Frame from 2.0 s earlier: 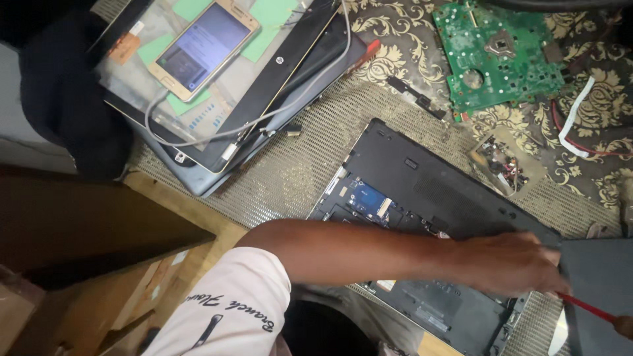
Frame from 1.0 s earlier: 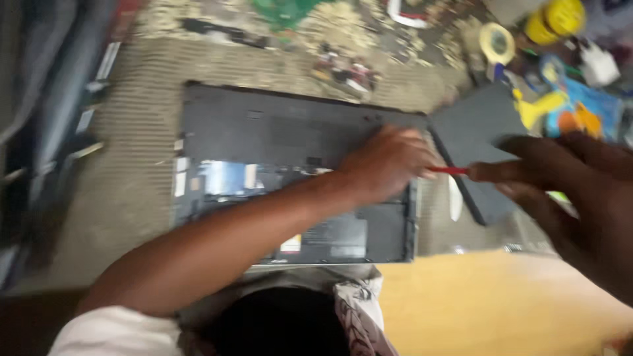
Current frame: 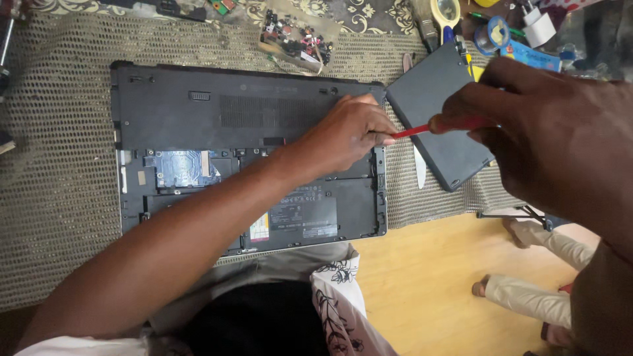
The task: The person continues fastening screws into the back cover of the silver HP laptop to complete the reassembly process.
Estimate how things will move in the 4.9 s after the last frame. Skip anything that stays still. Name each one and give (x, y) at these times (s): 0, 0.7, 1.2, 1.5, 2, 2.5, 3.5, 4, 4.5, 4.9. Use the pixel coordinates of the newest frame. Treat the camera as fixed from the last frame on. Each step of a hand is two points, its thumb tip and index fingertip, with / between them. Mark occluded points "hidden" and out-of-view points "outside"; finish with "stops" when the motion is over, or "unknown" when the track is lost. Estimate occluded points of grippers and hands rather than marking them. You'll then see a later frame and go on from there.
red-shafted screwdriver with amber and red handle: (440, 125) (444, 125) (440, 126) (437, 126) (444, 121) (451, 127) (447, 114) (446, 132) (455, 130) (468, 116)
left hand: (398, 142)/(399, 142) (397, 143)/(399, 142) (394, 143)/(394, 146) (389, 138)/(399, 143) (365, 138)/(393, 114) (368, 150)/(392, 112) (356, 146)/(387, 134) (426, 161)/(450, 94) (434, 140)/(443, 138) (455, 141)/(472, 114)
right hand: (482, 123)/(446, 121) (467, 129)/(468, 125) (435, 126)/(484, 117) (457, 128)/(468, 104) (443, 114)/(479, 113) (469, 136)/(464, 129) (459, 104)/(444, 118) (470, 96)/(491, 125) (518, 143)/(488, 143) (459, 123)/(515, 122)

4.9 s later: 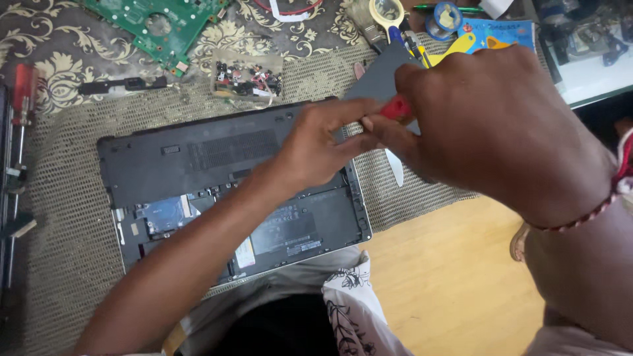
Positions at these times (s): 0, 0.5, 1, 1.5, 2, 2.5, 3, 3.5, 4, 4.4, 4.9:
red-shafted screwdriver with amber and red handle: (386, 115) (368, 133) (366, 133) (363, 133) (363, 137) (388, 126) (381, 135) (411, 119) (460, 135) (475, 173) (446, 182)
left hand: (388, 139)/(397, 111) (384, 147)/(380, 138) (370, 131)/(364, 114) (370, 149)/(377, 118) (359, 127)/(370, 105) (340, 162)/(358, 146) (348, 151)/(362, 146) (342, 171)/(360, 145) (344, 163)/(362, 140) (347, 160)/(362, 143) (351, 160)/(361, 142)
right hand: (378, 123)/(433, 109) (379, 111)/(386, 93) (335, 91)/(371, 84) (366, 87)/(399, 101) (357, 109)/(401, 104) (376, 132)/(395, 103) (384, 137)/(365, 109) (414, 117)/(407, 80) (490, 92)/(512, 70) (521, 158)/(539, 146) (483, 167)/(491, 171)

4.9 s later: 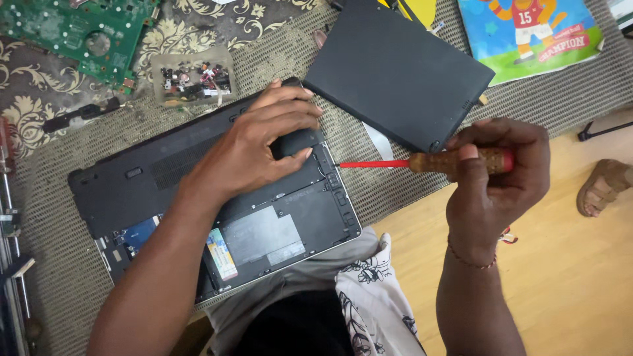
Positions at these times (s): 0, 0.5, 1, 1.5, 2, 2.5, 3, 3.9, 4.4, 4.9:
red-shafted screwdriver with amber and red handle: (425, 162) (434, 147) (353, 110) (311, 115) (298, 99) (267, 112) (255, 116) (343, 82) (283, 113) (273, 114)
left hand: (314, 151)/(320, 129) (307, 152)/(316, 109) (305, 151)/(317, 119) (306, 149)/(319, 121) (323, 136)/(323, 130) (331, 148)/(313, 137) (322, 143)/(317, 134) (319, 146)/(308, 138) (328, 150)/(316, 138) (322, 140)/(332, 123)
right hand: (469, 137)/(485, 138) (483, 120)/(506, 116) (363, 95)/(385, 63) (338, 134)/(304, 73) (270, 96)/(276, 50) (250, 104)/(248, 67) (236, 84)/(216, 52) (278, 271)/(225, 212) (267, 74)/(270, 25) (252, 86)/(272, 35)

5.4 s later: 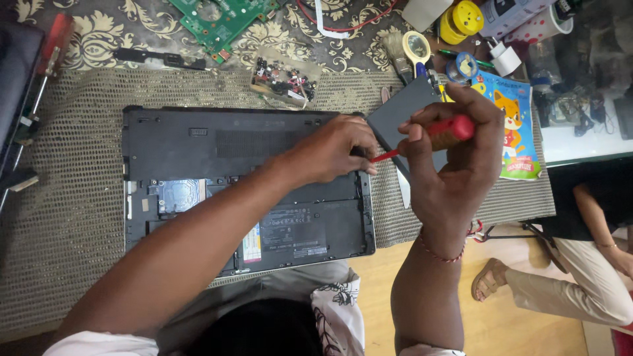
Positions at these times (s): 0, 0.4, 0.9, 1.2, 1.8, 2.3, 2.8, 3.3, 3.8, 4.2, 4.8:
red-shafted screwdriver with amber and red handle: (415, 144) (412, 141) (417, 147) (421, 144) (429, 143) (441, 158) (431, 148) (425, 150) (424, 147) (417, 145) (416, 151)
left hand: (380, 177)/(375, 168) (374, 176)/(380, 161) (375, 169)/(373, 167) (374, 167)/(376, 166) (374, 169)/(368, 168) (372, 158)/(374, 160) (358, 154)/(377, 162) (359, 154)/(376, 163) (365, 162)/(380, 161) (379, 182)/(362, 164) (377, 174)/(375, 169)
right hand: (415, 121)/(452, 94) (410, 123)/(450, 92) (411, 127)/(451, 97) (416, 128)/(456, 97) (430, 124)/(468, 95) (465, 133)/(511, 113) (446, 127)/(487, 103) (436, 132)/(472, 105) (429, 128)/(463, 101) (417, 131)/(456, 92) (413, 132)/(458, 92)

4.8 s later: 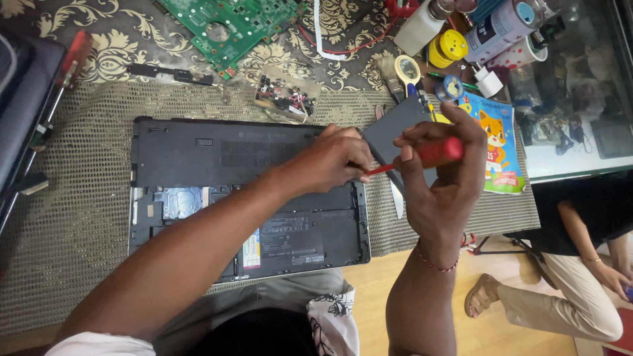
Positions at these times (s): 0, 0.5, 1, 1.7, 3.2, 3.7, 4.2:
red-shafted screwdriver with amber and red handle: (408, 161) (409, 163) (411, 161) (435, 89) (359, 126) (361, 127) (356, 130)
left hand: (372, 185)/(370, 180) (364, 180)/(363, 183) (361, 177)/(354, 180) (344, 107)/(344, 106) (209, 97)/(214, 97) (190, 90)/(194, 86) (172, 88)/(171, 93)
right hand: (405, 144)/(444, 110) (405, 141)/(453, 102) (413, 138)/(459, 100) (485, 43)/(516, 14) (355, 136)/(338, 102) (351, 130)/(337, 105) (349, 134)/(332, 108)

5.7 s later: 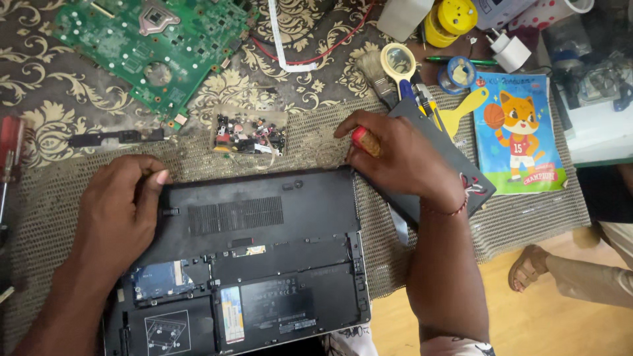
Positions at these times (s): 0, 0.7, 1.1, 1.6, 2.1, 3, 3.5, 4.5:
red-shafted screwdriver with amber and red handle: (367, 142) (367, 139) (490, 207) (493, 289) (476, 289) (451, 263) (424, 246) (414, 249)
left hand: (159, 176)/(159, 174) (174, 194)/(201, 184) (372, 232)/(369, 232) (384, 202)/(367, 218) (383, 183)/(367, 200) (382, 177)/(365, 194) (383, 180)/(364, 200) (377, 176)/(363, 194)
right hand: (356, 155)/(341, 140) (361, 151)/(343, 137) (483, 152)/(494, 134) (498, 244)/(507, 237) (509, 256)/(510, 235) (460, 248)/(480, 233) (431, 237)/(439, 213) (450, 242)/(432, 221)

